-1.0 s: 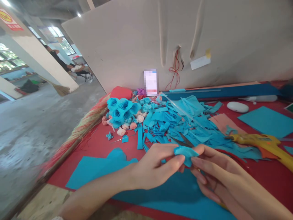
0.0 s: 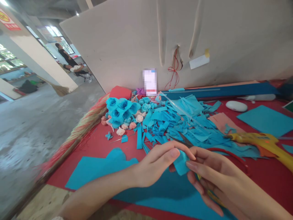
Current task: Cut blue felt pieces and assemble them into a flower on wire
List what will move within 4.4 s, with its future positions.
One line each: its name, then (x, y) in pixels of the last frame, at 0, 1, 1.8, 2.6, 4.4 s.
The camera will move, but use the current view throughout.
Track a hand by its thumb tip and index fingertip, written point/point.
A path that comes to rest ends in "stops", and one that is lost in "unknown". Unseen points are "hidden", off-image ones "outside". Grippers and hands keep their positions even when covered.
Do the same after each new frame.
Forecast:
blue felt petal stack: (181, 162) (183, 154) (182, 155) (169, 143) (162, 137)
left hand: (182, 149)/(198, 163) (185, 162)/(176, 180) (183, 159)/(174, 177) (171, 144)/(165, 168) (166, 139)/(162, 159)
right hand: (184, 159)/(180, 163) (184, 163)/(193, 168) (186, 158)/(194, 167) (224, 166)/(206, 147) unknown

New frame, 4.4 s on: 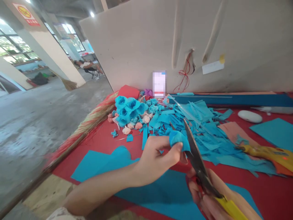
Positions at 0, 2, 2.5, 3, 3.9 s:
blue felt petal stack: (179, 141) (181, 144) (202, 183) (210, 187) (196, 165)
left hand: (184, 144)/(177, 164) (184, 148)/(184, 169) (201, 190)/(190, 201) (218, 192)/(195, 208) (202, 171)/(195, 180)

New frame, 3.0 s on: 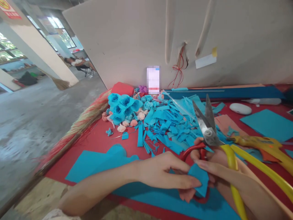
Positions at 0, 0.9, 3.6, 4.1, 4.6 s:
blue felt petal stack: (199, 179) (187, 158) (171, 138) stops
scissors with red and yellow handles: (211, 136) hidden hidden hidden (199, 168)
left hand: (206, 183)/(185, 200) (192, 164)/(186, 173) (177, 141)/(170, 159) stops

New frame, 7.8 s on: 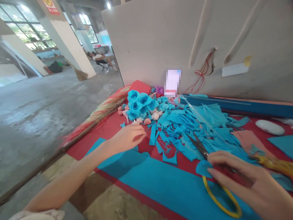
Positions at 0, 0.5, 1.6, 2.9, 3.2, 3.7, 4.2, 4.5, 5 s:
blue felt petal stack: (204, 169) (179, 198) (179, 198) (179, 198) (179, 198) (169, 167) (162, 173) (163, 172) (166, 167)
small blue felt petal: (138, 132) (138, 132) (138, 132) (139, 131) (157, 163) (156, 166) (160, 165) (163, 168) hidden
left hand: (146, 137)/(147, 141) (132, 139)/(138, 137) (134, 169)/(143, 158) (137, 133)/(139, 135) (152, 164)/(154, 164) (155, 166)/(159, 158) (156, 169)/(160, 161) (157, 176)/(164, 160) (166, 177)/(170, 173)
right hand: (209, 170)/(207, 171) (172, 171)/(171, 176) (179, 202)/(176, 206) (179, 196)/(177, 199) (177, 187)/(177, 190) (170, 165)/(172, 168) (166, 170)/(166, 173) (166, 172)/(167, 175) (169, 167)/(173, 171)

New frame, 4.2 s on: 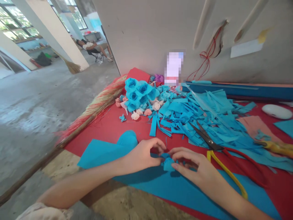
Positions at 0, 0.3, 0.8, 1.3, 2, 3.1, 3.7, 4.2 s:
blue felt petal stack: (169, 165) (170, 165) (173, 160) (174, 159) (173, 163) (162, 155) stops
left hand: (161, 161)/(165, 153) (163, 168)/(169, 151) (174, 171)/(178, 165) (176, 169)/(177, 169) (170, 168)/(168, 171) (155, 165)/(155, 166) (150, 164)/(152, 152) (147, 164)/(146, 156)
right hand: (173, 163)/(173, 165) (174, 164)/(174, 167) (177, 159)/(181, 163) (177, 160)/(184, 166) (179, 162)/(174, 162) (161, 150)/(163, 151) (161, 154)/(166, 157) (163, 153)/(165, 153)

